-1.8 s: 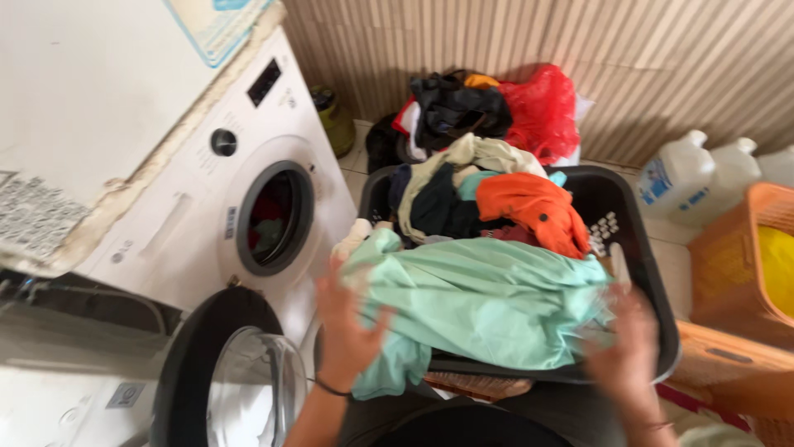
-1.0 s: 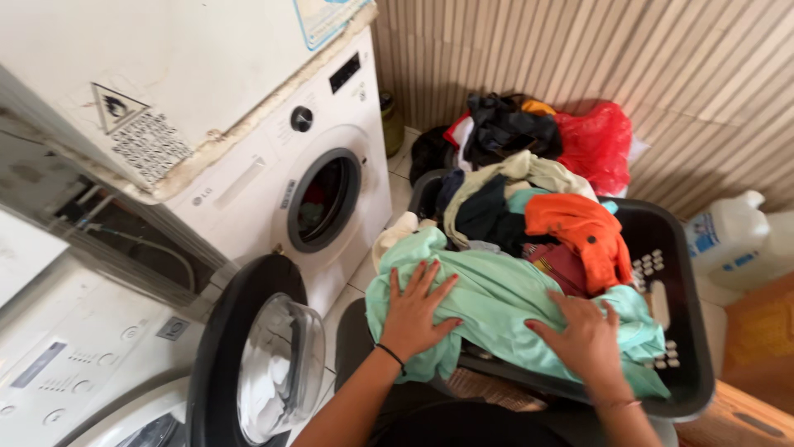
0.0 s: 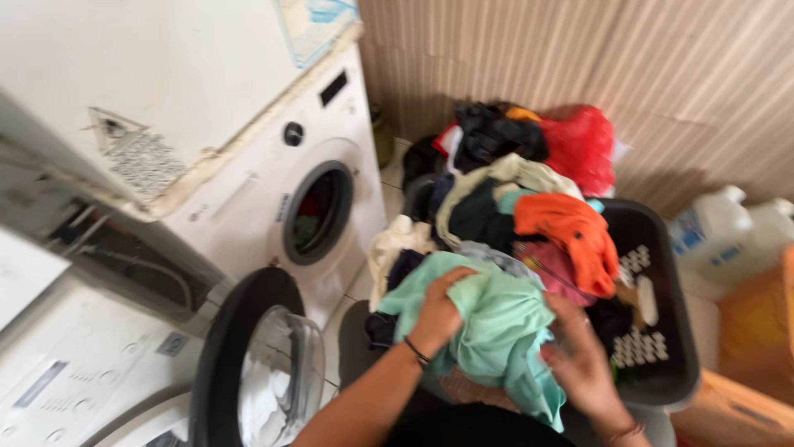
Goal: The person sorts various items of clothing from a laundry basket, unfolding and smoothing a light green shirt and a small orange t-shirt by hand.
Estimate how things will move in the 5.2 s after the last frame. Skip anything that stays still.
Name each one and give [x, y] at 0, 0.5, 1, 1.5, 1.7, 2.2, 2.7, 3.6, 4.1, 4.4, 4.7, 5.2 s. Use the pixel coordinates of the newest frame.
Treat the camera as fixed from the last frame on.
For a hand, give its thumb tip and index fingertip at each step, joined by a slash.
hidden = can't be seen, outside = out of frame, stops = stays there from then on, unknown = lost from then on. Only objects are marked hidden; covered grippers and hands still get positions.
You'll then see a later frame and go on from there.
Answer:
light green shirt: [486, 325] [542, 265] [422, 264] [322, 220] [349, 231] [309, 167] [340, 198] stops
small orange t-shirt: [571, 232] [571, 232] [571, 232] [571, 232] [571, 232] [571, 232] [571, 232] [571, 232] [564, 246] [553, 237] [450, 296] [483, 247]
left hand: [484, 291]/[488, 282] [485, 337]/[447, 247] [411, 284]/[394, 248] [324, 226]/[323, 219] [344, 234]/[348, 234] [301, 197]/[317, 196] [404, 269]/[381, 237] [418, 317]/[399, 279] [419, 317]/[396, 275] [452, 298]/[434, 252] [431, 280]/[442, 278] [420, 259]/[421, 239]
right hand: [543, 350]/[551, 310] [581, 281]/[593, 257] [486, 298]/[487, 263] [481, 309]/[477, 290] [474, 291]/[467, 284] [470, 287]/[468, 273] [466, 324]/[457, 300] [543, 401]/[537, 376] [574, 302]/[586, 282] [574, 261]/[577, 243] [505, 342]/[497, 325] [575, 280]/[578, 263]

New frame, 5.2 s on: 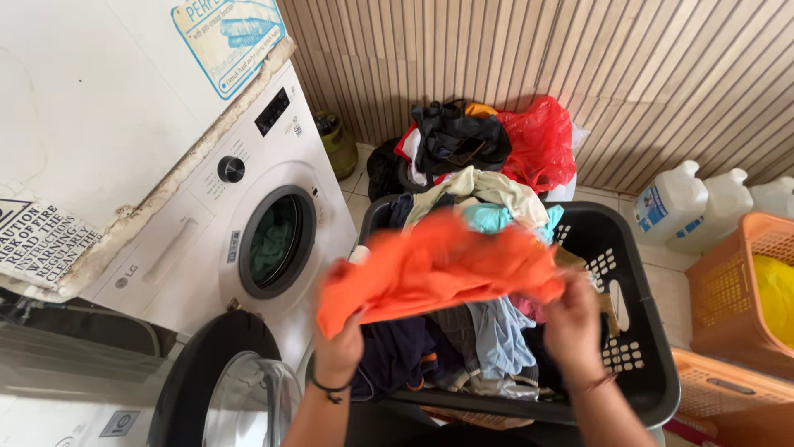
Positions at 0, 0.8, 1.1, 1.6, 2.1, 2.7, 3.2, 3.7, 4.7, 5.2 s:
small orange t-shirt: [440, 271] [446, 290] [459, 313] [469, 319] [477, 341] [466, 325] [503, 344] [472, 330] [467, 328] [473, 335]
left hand: [365, 308]/[363, 283] [431, 360]/[418, 356] [448, 368]/[440, 327] [445, 327]/[450, 326] [449, 345]/[455, 334] [473, 335]/[475, 322] [469, 319]/[488, 295] [435, 296]/[449, 285] [460, 332]/[456, 328] [451, 346]/[450, 343]
right hand: [536, 297]/[537, 278] [463, 360]/[462, 323] [540, 339]/[525, 329] [542, 373]/[540, 359] [554, 358]/[547, 334] [506, 379]/[514, 343] [549, 336]/[548, 306] [521, 328]/[529, 312] [493, 341]/[499, 336] [511, 338]/[512, 328]

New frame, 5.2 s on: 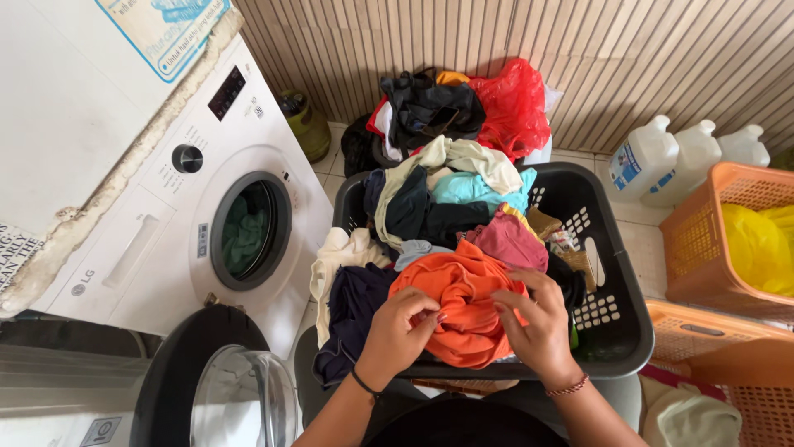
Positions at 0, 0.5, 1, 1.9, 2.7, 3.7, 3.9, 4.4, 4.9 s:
small orange t-shirt: [462, 304] [465, 304] [457, 297] [460, 294] [481, 302] [461, 316] [470, 302] [455, 302] [457, 297]
left hand: [438, 316]/[437, 313] [438, 313]/[433, 309] [444, 311]/[444, 307] [434, 309]/[439, 312] [462, 332]/[442, 294] [430, 279]/[427, 249] [423, 268]/[406, 244] [422, 287]/[418, 263] [402, 279]/[390, 250]
right hand: [497, 302]/[497, 292] [512, 310]/[515, 310] [480, 352]/[476, 347] [468, 326]/[465, 310] [578, 294]/[582, 289] [512, 300]/[508, 296] [517, 269]/[515, 267] [473, 316]/[468, 296] [536, 289]/[528, 272]

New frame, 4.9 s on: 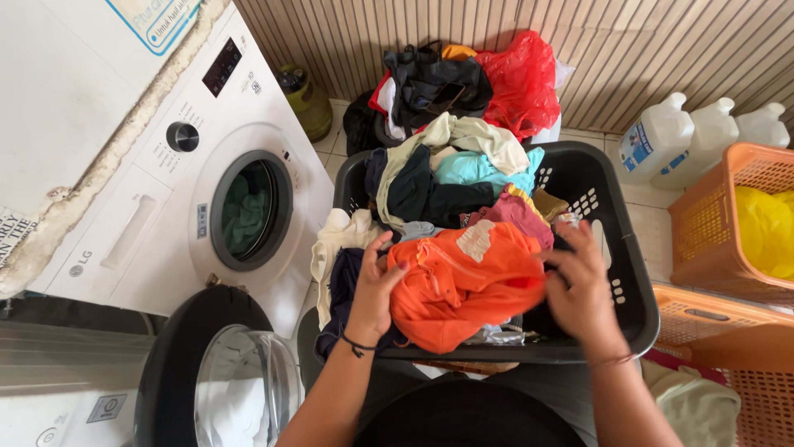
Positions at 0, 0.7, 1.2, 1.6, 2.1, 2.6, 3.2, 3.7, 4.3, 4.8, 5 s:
small orange t-shirt: [462, 283] [456, 283] [477, 292] [469, 295] [459, 290] [458, 287] [465, 292] [461, 280] [450, 292] [461, 289] [455, 287]
left hand: [405, 264]/[393, 235] [414, 273]/[399, 235] [412, 286]/[394, 245] [436, 294]/[408, 241] [411, 270]/[387, 220] [429, 264]/[429, 263] [431, 281]/[424, 275] [418, 246]/[417, 251] [408, 251]/[407, 254] [440, 264]/[438, 266] [426, 256]/[429, 263]
right hand: [543, 275]/[535, 258] [475, 304]/[478, 289] [525, 237]/[525, 232] [478, 330]/[496, 320] [494, 267]/[489, 274] [467, 284]/[478, 254] [506, 266]/[497, 256] [471, 322]/[478, 316] [467, 286]/[472, 278] [483, 279]/[483, 261] [461, 295]/[466, 286]

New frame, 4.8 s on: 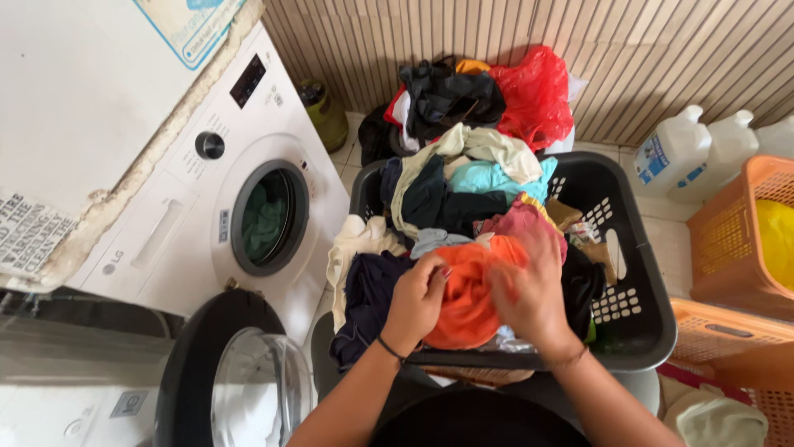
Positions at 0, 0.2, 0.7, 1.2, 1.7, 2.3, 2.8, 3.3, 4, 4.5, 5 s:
small orange t-shirt: [469, 292] [463, 289] [461, 289] [469, 296] [462, 296] [444, 299] [457, 296] [474, 286] [473, 278] [466, 282] [475, 283]
left hand: [448, 267]/[446, 269] [435, 259]/[437, 266] [424, 262]/[430, 265] [442, 296]/[441, 295] [409, 282]/[417, 284] [341, 274]/[326, 249] [396, 289]/[401, 281] [416, 239]/[408, 216] [428, 349]/[428, 338] [390, 326]/[380, 324] [360, 323]/[370, 294]
right hand: [491, 282]/[491, 264] [470, 298]/[474, 289] [466, 304]/[471, 300] [468, 307]/[468, 298] [476, 311]/[467, 288] [520, 286]/[515, 272] [549, 290]/[546, 275] [547, 223]/[551, 198] [567, 306]/[566, 297] [488, 359]/[497, 326] [619, 321]/[608, 302]

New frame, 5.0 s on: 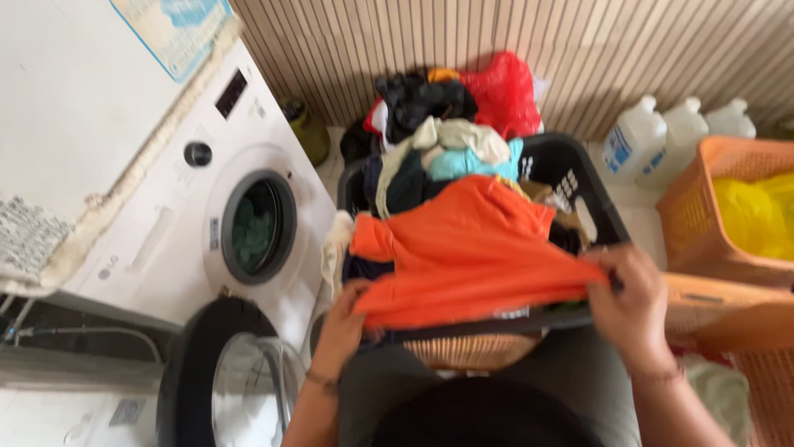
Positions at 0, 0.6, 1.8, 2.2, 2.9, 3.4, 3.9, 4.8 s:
small orange t-shirt: [465, 255] [475, 188] [467, 251] [517, 217] [435, 243] [291, 220] [298, 223] [248, 228]
left hand: [362, 306]/[369, 278] [368, 231]/[374, 204] [450, 265]/[445, 258] [477, 267]/[449, 209] [426, 266]/[385, 213] [305, 245]/[284, 233] [290, 219]/[287, 225] [368, 277]/[321, 250]
right hand: [596, 270]/[584, 254] [626, 175]/[606, 169] [480, 264]/[484, 223] [551, 218]/[543, 204] [476, 272]/[466, 249] [418, 257]/[410, 229] [411, 258]/[405, 238] [412, 275]/[403, 250]

